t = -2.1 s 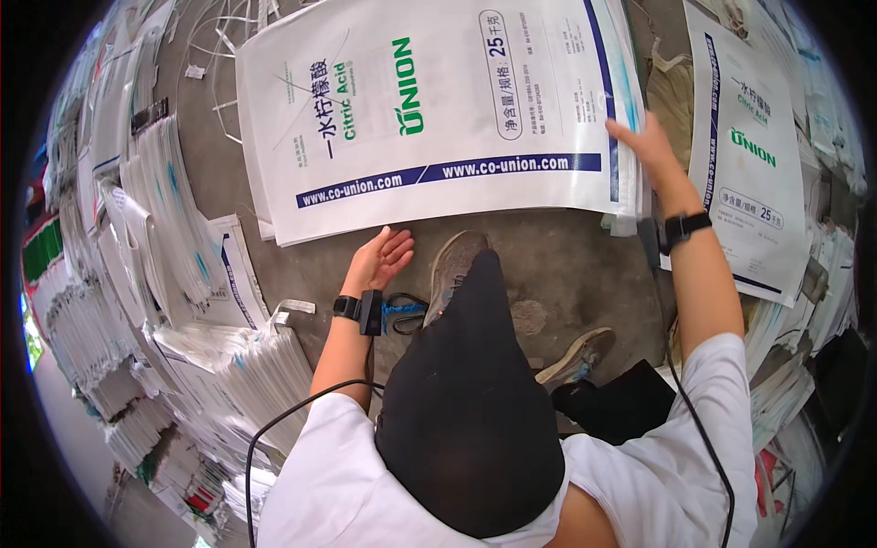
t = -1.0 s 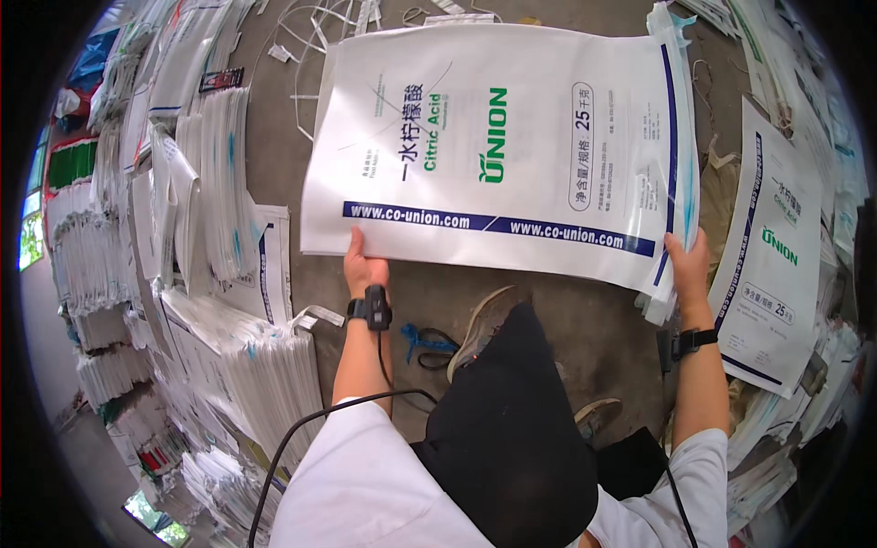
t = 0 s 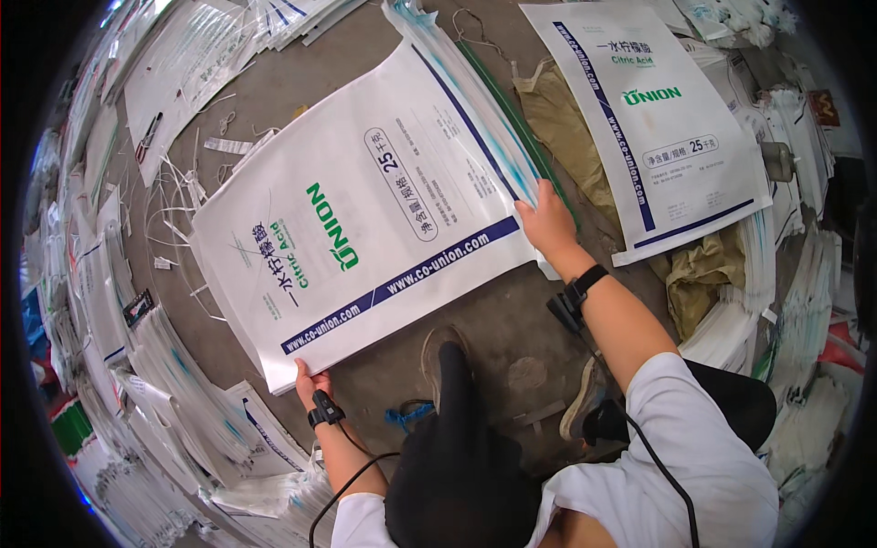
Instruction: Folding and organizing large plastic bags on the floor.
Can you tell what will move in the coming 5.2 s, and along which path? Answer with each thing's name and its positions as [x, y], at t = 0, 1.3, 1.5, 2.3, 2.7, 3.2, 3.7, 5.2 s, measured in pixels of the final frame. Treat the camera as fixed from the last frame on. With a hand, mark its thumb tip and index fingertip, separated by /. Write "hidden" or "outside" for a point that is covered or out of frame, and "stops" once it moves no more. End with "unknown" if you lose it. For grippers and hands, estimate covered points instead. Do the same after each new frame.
stack of white Union citric acid bags: [359, 212] [359, 218] [360, 219] [362, 219] [362, 222] [365, 225] [369, 206] [384, 206]
left hand: [294, 359]/[299, 352] [280, 373]/[269, 366] [284, 371]/[272, 362] [285, 373]/[274, 365] [292, 376]/[272, 371] [371, 291]/[366, 272] [486, 184]/[446, 165] [503, 173]/[472, 166]
right hand: [519, 206]/[538, 183] [516, 219]/[518, 178] [524, 215]/[522, 173] [524, 213]/[540, 193] [512, 217]/[529, 192] [503, 228]/[520, 213] [500, 227]/[505, 203] [532, 222]/[531, 208]

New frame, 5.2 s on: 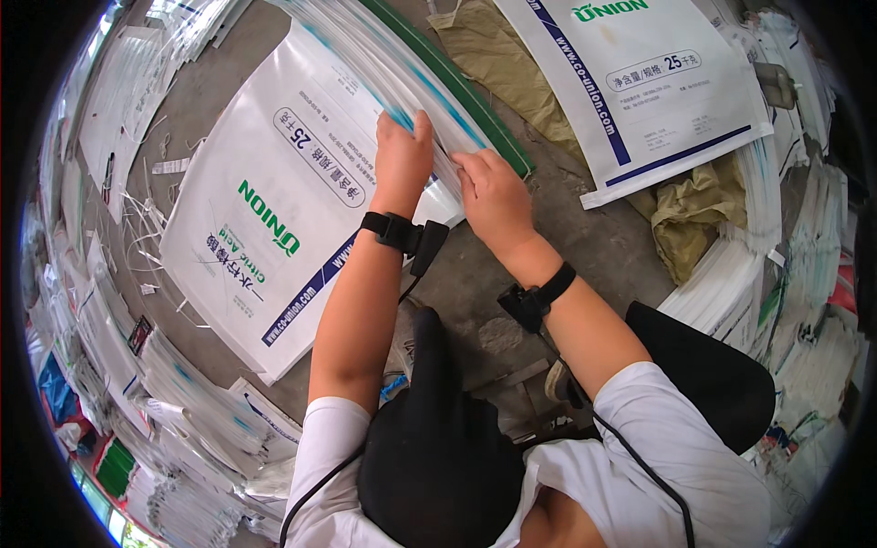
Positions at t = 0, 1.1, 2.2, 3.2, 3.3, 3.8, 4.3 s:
stack of white Union citric acid bags: [299, 192] [296, 200] [296, 199] [297, 199] [299, 201] [292, 212] [288, 213]
left hand: [427, 122]/[395, 120] [436, 135]/[389, 114] [439, 135]/[404, 109] [437, 131]/[382, 109] [441, 141]/[386, 115] [436, 126]/[379, 108] [416, 201]/[399, 180]
right hand: [466, 173]/[460, 158] [469, 157]/[479, 143] [465, 156]/[467, 152] [468, 158]/[486, 134] [469, 156]/[486, 133] [470, 159]/[474, 130] [470, 156]/[483, 131]

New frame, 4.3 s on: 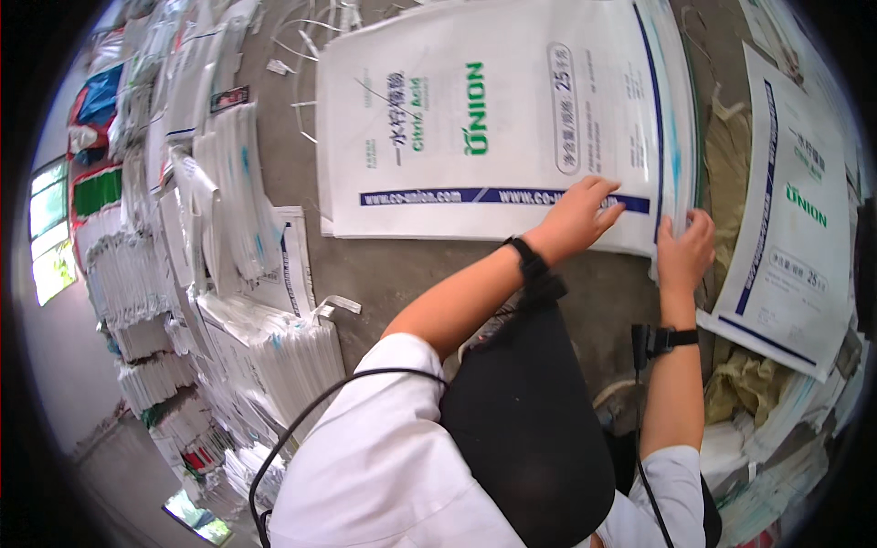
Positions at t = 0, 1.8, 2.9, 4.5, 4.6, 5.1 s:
single white Union citric acid bag: hidden hidden [643, 512] [652, 504] [662, 540] hidden
left hand: [620, 212]/[617, 185] [478, 184]/[481, 174] [372, 294]/[392, 256] [443, 194]/[457, 186] [457, 133]/[456, 132] unknown
right hand: [670, 218]/[691, 210] outside [596, 488]/[598, 483] [641, 541]/[639, 540] outside unknown

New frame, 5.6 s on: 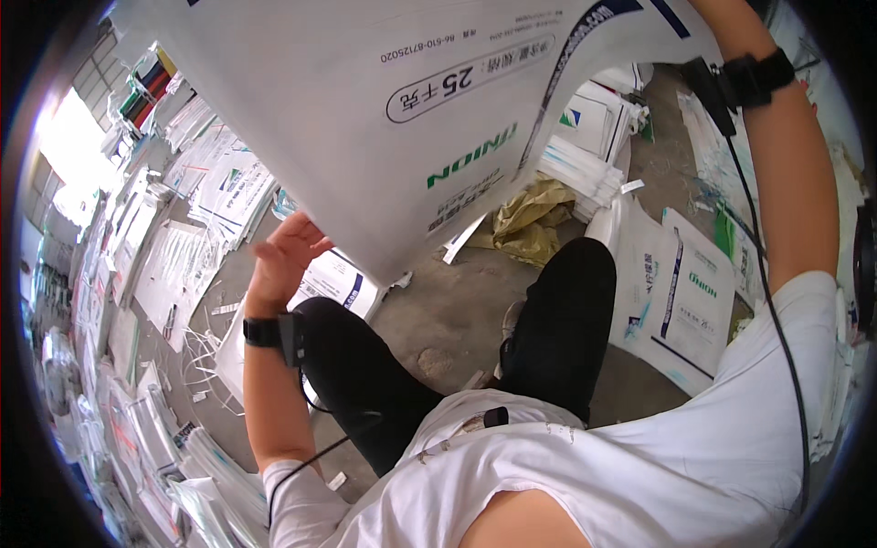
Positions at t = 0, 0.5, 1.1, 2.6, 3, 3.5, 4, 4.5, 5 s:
single white Union citric acid bag: [438, 123] [509, 124] [524, 185] [525, 221] [530, 205] [520, 168] [296, 128] [253, 309] [282, 333]
white bag with red logo and blue stripes: hidden hidden [420, 123] [438, 194] [448, 214] [500, 230] stops
left hand: [297, 237]/[332, 212] [374, 124]/[369, 127] [455, 190]/[448, 178] [445, 277]/[434, 274] [465, 240]/[462, 239] [425, 133]/[427, 139] [140, 237]/[140, 216] [222, 436]/[224, 442] [280, 458]/[283, 461]
right hand: outside [633, 4]/outside [630, 255]/[629, 254] [659, 267]/[671, 258] [657, 267]/[669, 257] [636, 299]/[638, 307] [491, 136]/[489, 137] [341, 233]/[340, 232] [361, 283]/[365, 279]

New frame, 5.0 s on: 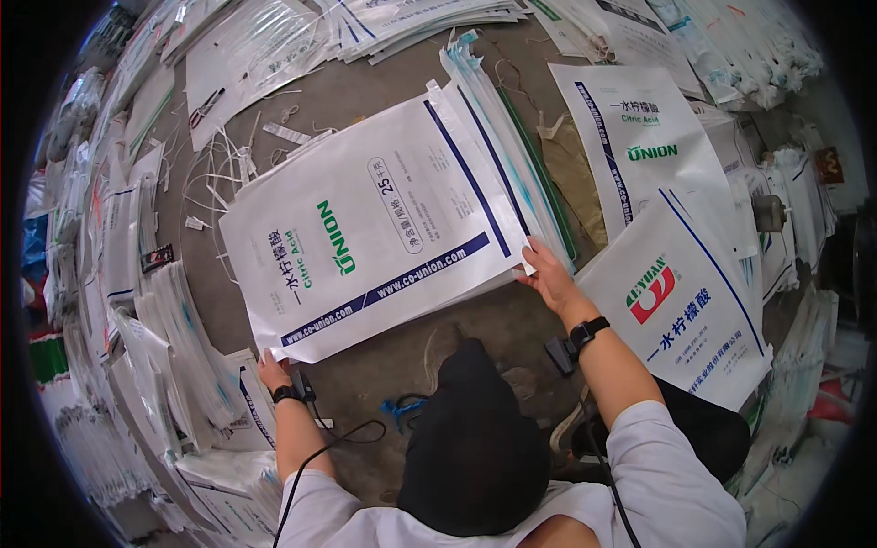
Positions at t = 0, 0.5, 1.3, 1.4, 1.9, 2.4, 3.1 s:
single white Union citric acid bag: [363, 230] [378, 226] [381, 229] [378, 227] [360, 238] stops
left hand: [266, 348]/[267, 348] [298, 345]/[298, 343] [306, 346]/[314, 349] [308, 343]/[318, 348] [324, 336]/[336, 345] [381, 386]/[390, 397] [379, 428]/[374, 404]
right hand: [520, 254]/[518, 240] [535, 256]/[542, 249] [550, 254]/[556, 251] [552, 250]/[558, 249] [563, 248]/[568, 246] [621, 214]/[622, 216] [724, 247]/[717, 246]

